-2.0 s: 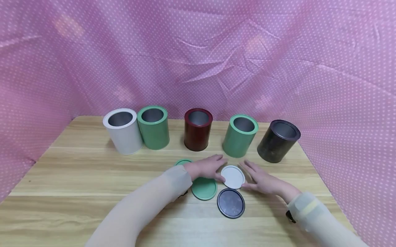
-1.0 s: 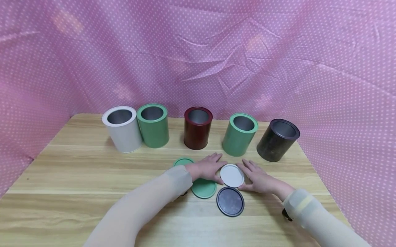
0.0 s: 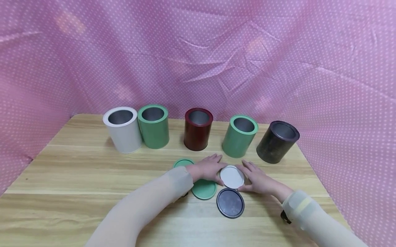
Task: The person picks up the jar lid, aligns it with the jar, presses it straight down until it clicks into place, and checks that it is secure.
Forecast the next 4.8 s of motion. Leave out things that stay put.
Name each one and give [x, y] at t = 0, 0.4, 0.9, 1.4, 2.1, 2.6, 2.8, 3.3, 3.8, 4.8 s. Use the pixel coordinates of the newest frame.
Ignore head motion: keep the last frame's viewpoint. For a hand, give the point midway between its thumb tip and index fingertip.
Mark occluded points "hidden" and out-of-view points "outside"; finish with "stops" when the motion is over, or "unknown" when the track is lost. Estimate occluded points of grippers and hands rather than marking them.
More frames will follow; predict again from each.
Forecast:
white round lid: [232, 177] [233, 175] [233, 170] [230, 165] [223, 162] [204, 156] [194, 153] [172, 143] [149, 133] [123, 113]
left hand: [224, 174] [224, 172] [226, 170] [222, 162] [213, 159] [194, 154] [185, 152] [162, 142] [137, 132] [108, 114]
right hand: [234, 177] [234, 176] [233, 171] [232, 165] [224, 162] [206, 156] [198, 153] [176, 143] [154, 131] [127, 113]

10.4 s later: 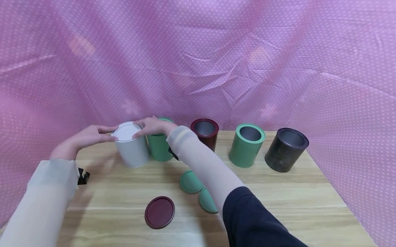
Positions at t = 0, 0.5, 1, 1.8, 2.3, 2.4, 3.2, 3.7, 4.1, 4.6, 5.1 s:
left hand: [117, 132] [117, 131] [118, 128] [131, 129] [150, 136] [155, 138] [185, 161] [193, 172] [198, 178] [202, 184] [204, 189]

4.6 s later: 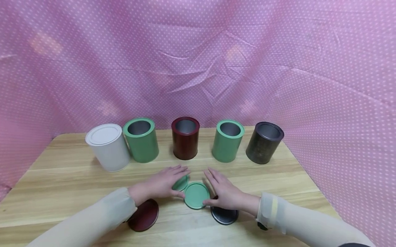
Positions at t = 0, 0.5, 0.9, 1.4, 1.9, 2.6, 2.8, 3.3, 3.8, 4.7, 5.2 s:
green round lid: [197, 196] [197, 196] [198, 197] [196, 195] [195, 194] [198, 196] [199, 196] [199, 194] [196, 191] [194, 185] [188, 182]
left hand: [186, 184] [188, 188] [190, 191] [188, 192] [188, 191] [191, 192] [191, 192] [191, 191] [189, 188] [185, 183] [180, 180]
right hand: [201, 186] [201, 191] [202, 194] [200, 194] [199, 194] [201, 194] [201, 194] [202, 192] [200, 189] [197, 183] [192, 180]

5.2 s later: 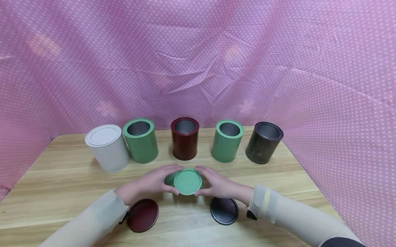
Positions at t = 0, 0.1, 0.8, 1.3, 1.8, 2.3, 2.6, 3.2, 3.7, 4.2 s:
green round lid: [187, 182] [186, 181] [175, 172] [165, 165] [155, 155] [149, 145] [148, 142] [143, 131] [138, 123] [136, 124]
left hand: [179, 180] [178, 179] [167, 171] [155, 164] [146, 155] [139, 146] [138, 143] [134, 131] [131, 123] [129, 123]
right hand: [192, 180] [191, 178] [180, 169] [170, 162] [161, 153] [154, 142] [153, 138] [147, 128] [142, 120] [140, 121]

